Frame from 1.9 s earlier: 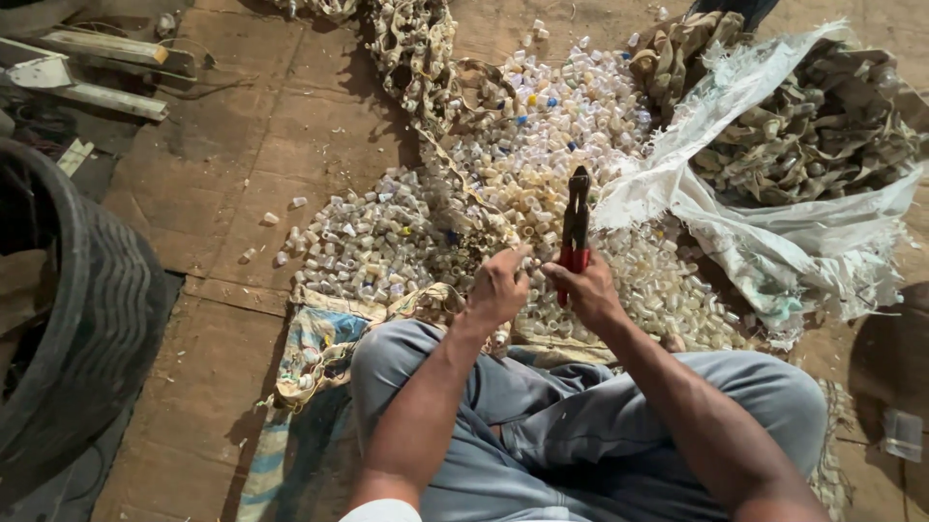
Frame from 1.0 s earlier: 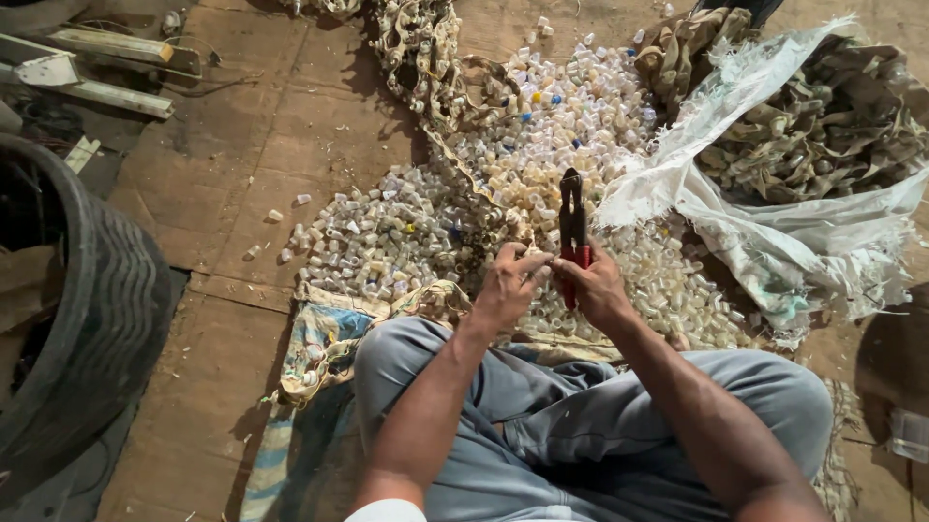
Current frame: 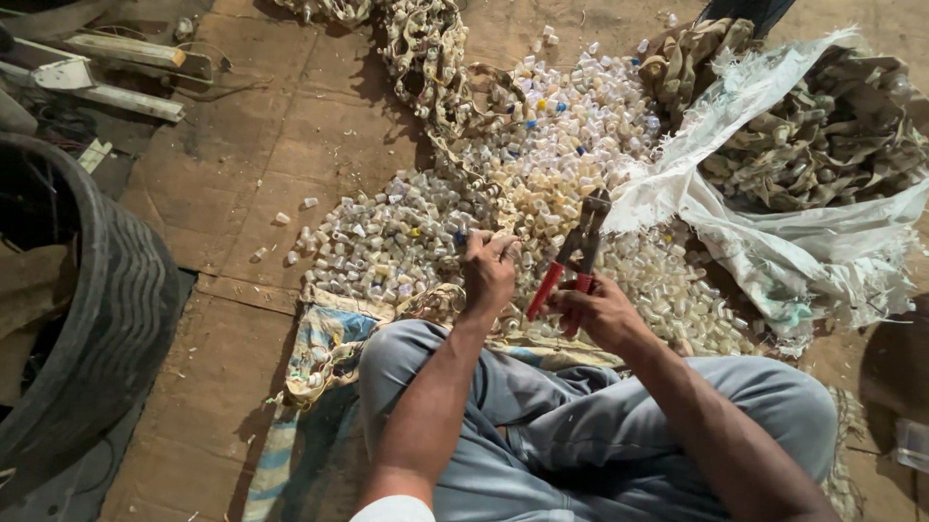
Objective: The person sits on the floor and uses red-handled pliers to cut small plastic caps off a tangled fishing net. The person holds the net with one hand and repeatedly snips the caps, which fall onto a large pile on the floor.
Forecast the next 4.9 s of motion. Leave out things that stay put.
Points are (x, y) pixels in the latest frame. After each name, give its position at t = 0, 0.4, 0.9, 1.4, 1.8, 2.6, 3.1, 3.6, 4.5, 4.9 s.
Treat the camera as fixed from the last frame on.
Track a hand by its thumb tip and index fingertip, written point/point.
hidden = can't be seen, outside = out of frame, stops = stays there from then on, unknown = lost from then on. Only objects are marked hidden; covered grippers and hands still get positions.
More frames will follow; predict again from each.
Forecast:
red-handled pliers: (578, 254) (546, 285) (538, 283) (543, 280) (559, 277) (572, 257) (555, 277) (578, 252) (559, 266) (553, 270)
left hand: (519, 245)/(514, 238) (508, 238)/(500, 231) (510, 244)/(506, 236) (504, 249)/(508, 238) (490, 232)/(487, 228) (507, 262)/(499, 225) (504, 245)/(506, 230) (511, 253)/(511, 240) (494, 240)/(491, 216) (504, 238)/(503, 222)
right hand: (563, 292)/(559, 285) (553, 325)/(541, 296) (557, 326)/(543, 279) (562, 312)/(549, 285) (550, 293)/(557, 314) (566, 285)/(552, 278) (561, 316)/(545, 292) (554, 269)/(545, 266) (576, 303)/(565, 255) (572, 300)/(567, 255)

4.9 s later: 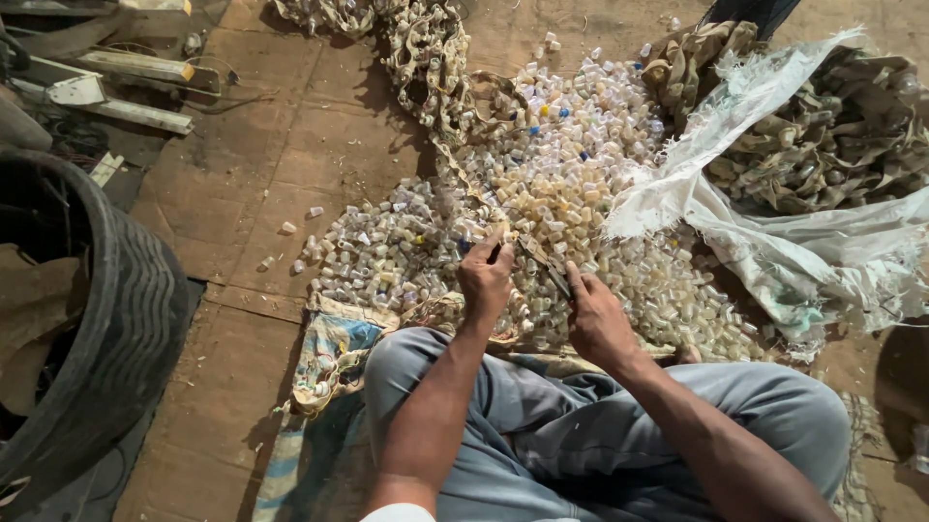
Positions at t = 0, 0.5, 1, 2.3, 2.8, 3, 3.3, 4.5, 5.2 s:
red-handled pliers: (557, 277) (556, 280) (552, 278) (544, 283) (544, 284) (544, 283) (547, 283) (582, 321) (564, 333)
tangled beige fishing net with caps: (457, 171) (460, 170) (461, 171) (455, 170) (456, 167) (454, 167) (454, 168) (436, 160) (442, 173)
left hand: (508, 246)/(507, 230) (509, 249)/(505, 231) (509, 250)/(508, 231) (517, 247)/(513, 237) (516, 247)/(511, 239) (516, 249)/(513, 240) (510, 254)/(509, 232) (474, 224)/(470, 240) (493, 231)/(490, 246)
right hand: (577, 308)/(572, 263) (577, 307)/(571, 264) (571, 306)/(563, 267) (557, 316)/(552, 313) (559, 321)/(548, 299) (555, 323)/(538, 295) (558, 310)/(557, 309) (567, 337)/(567, 345) (560, 357)/(566, 367)

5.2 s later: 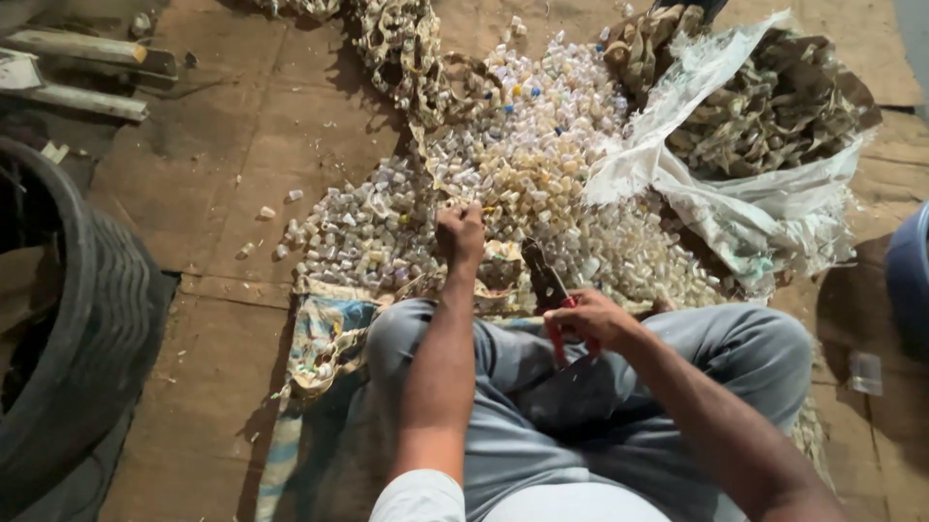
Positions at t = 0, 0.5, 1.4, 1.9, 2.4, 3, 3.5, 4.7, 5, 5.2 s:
red-handled pliers: (550, 294) (541, 276) (539, 260) (563, 259) (537, 249) (523, 250) (518, 247) (554, 233) (578, 216) (566, 232)
tangled beige fishing net with caps: (424, 149) (429, 163) (421, 164) (430, 156) (436, 140) (429, 148) (430, 148) (445, 142) (441, 135) (433, 137)
left hand: (476, 205)/(472, 220) (492, 221)/(488, 228) (450, 222)/(460, 223) (463, 230)/(444, 208) (478, 220)/(466, 204) (483, 226)/(475, 204) (479, 229)/(475, 203) (484, 226)/(486, 219) (512, 251)/(513, 243) (498, 226)/(486, 227)
right hand: (548, 316)/(553, 326) (536, 311)/(524, 294) (531, 270)/(520, 265) (564, 292)/(565, 289) (551, 275)/(555, 277) (537, 274)/(537, 269) (525, 264)/(538, 266) (557, 246)/(527, 251) (572, 247)/(553, 233) (555, 259)/(535, 242)

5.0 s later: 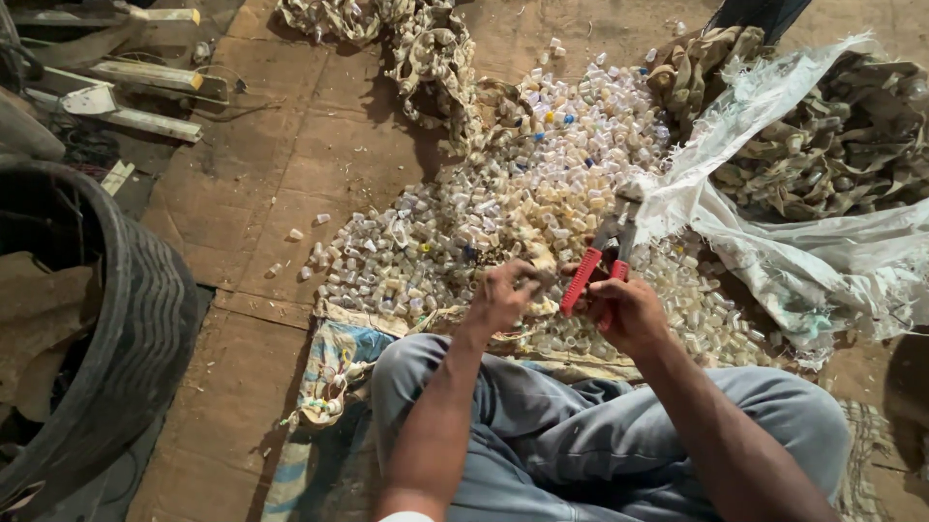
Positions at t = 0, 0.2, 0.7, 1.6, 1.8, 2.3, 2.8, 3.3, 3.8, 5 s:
red-handled pliers: (607, 254) (594, 269) (604, 249) (566, 277) (566, 277) (566, 276) (568, 275) (566, 279) (570, 277) (559, 281)
left hand: (537, 283)/(538, 275) (524, 256)/(512, 256) (520, 257)/(504, 251) (509, 255)/(505, 239) (505, 259)/(507, 237) (506, 253)/(506, 230) (513, 252)/(517, 231) (512, 257)/(527, 229) (511, 260)/(524, 235) (509, 269)/(529, 243)
right hand: (598, 286)/(579, 269) (579, 298)/(560, 276) (583, 287)/(568, 252) (599, 305)/(579, 262) (599, 305)/(579, 260) (597, 306)/(576, 262) (599, 302)/(579, 259) (597, 307)/(573, 264) (594, 300)/(582, 264) (589, 316)/(565, 266)

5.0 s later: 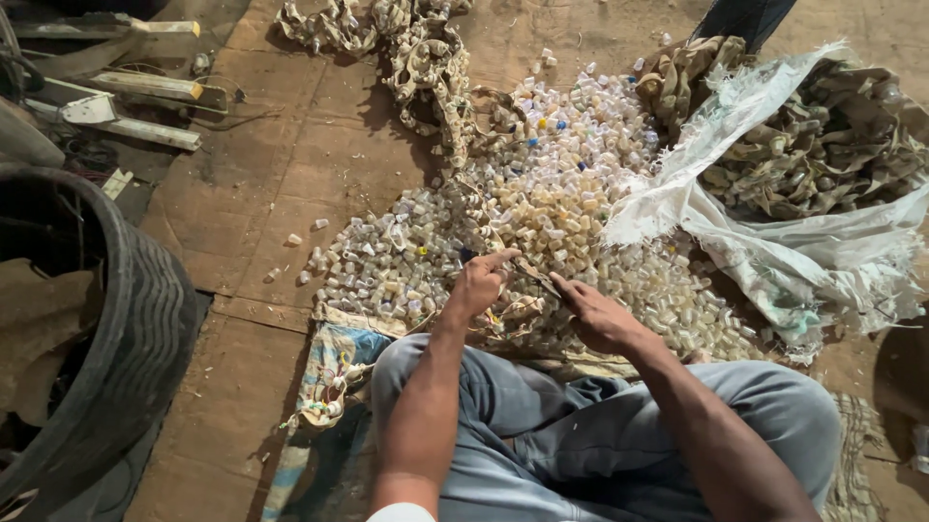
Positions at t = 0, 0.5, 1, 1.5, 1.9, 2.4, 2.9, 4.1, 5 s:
red-handled pliers: (549, 284) (553, 286) (582, 272) (576, 289) (586, 283) (600, 266) (596, 258) (563, 276) (563, 267)
left hand: (500, 273)/(519, 248) (489, 268)/(479, 290) (489, 257)/(485, 227) (500, 258)/(487, 230) (490, 241)/(482, 244) (517, 249)/(519, 251) (526, 249)/(524, 264) (498, 248)/(483, 238) (504, 242)/(497, 248)
right hand: (580, 317)/(554, 269) (560, 309)/(571, 295) (568, 294)/(577, 313) (564, 304)/(573, 318) (578, 294)/(578, 297) (582, 291)/(574, 280) (567, 296)/(555, 288) (577, 309)/(571, 296) (581, 303)/(574, 290)

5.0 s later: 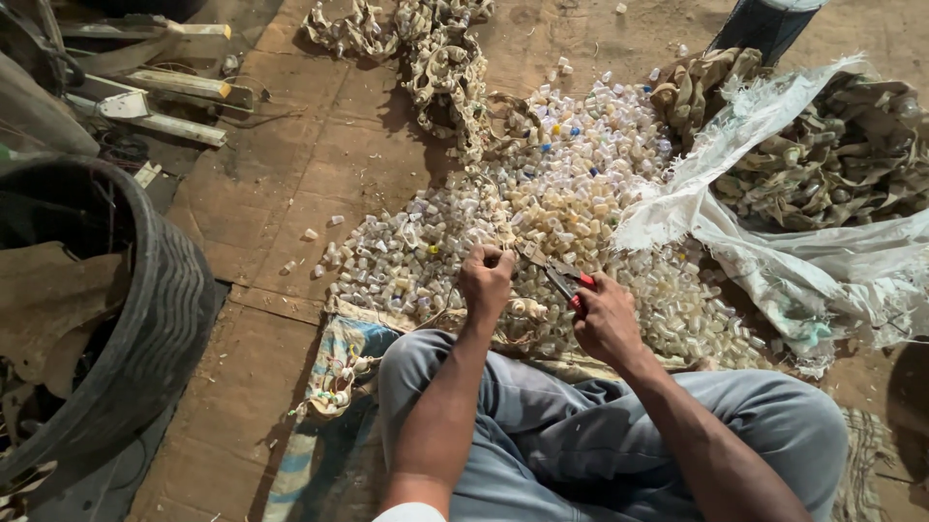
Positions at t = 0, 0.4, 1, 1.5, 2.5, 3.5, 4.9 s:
left hand: (508, 252)/(502, 257) (511, 255)/(506, 260) (509, 252)/(504, 257) (509, 256)/(503, 260) (488, 252)/(484, 262) (520, 269)/(518, 278) (494, 268)/(488, 269)
right hand: (583, 315)/(577, 302) (579, 302)/(578, 294) (557, 304)/(566, 310) (557, 312)/(551, 305) (539, 304)/(532, 307) (593, 305)/(579, 297) (569, 292)/(584, 318)

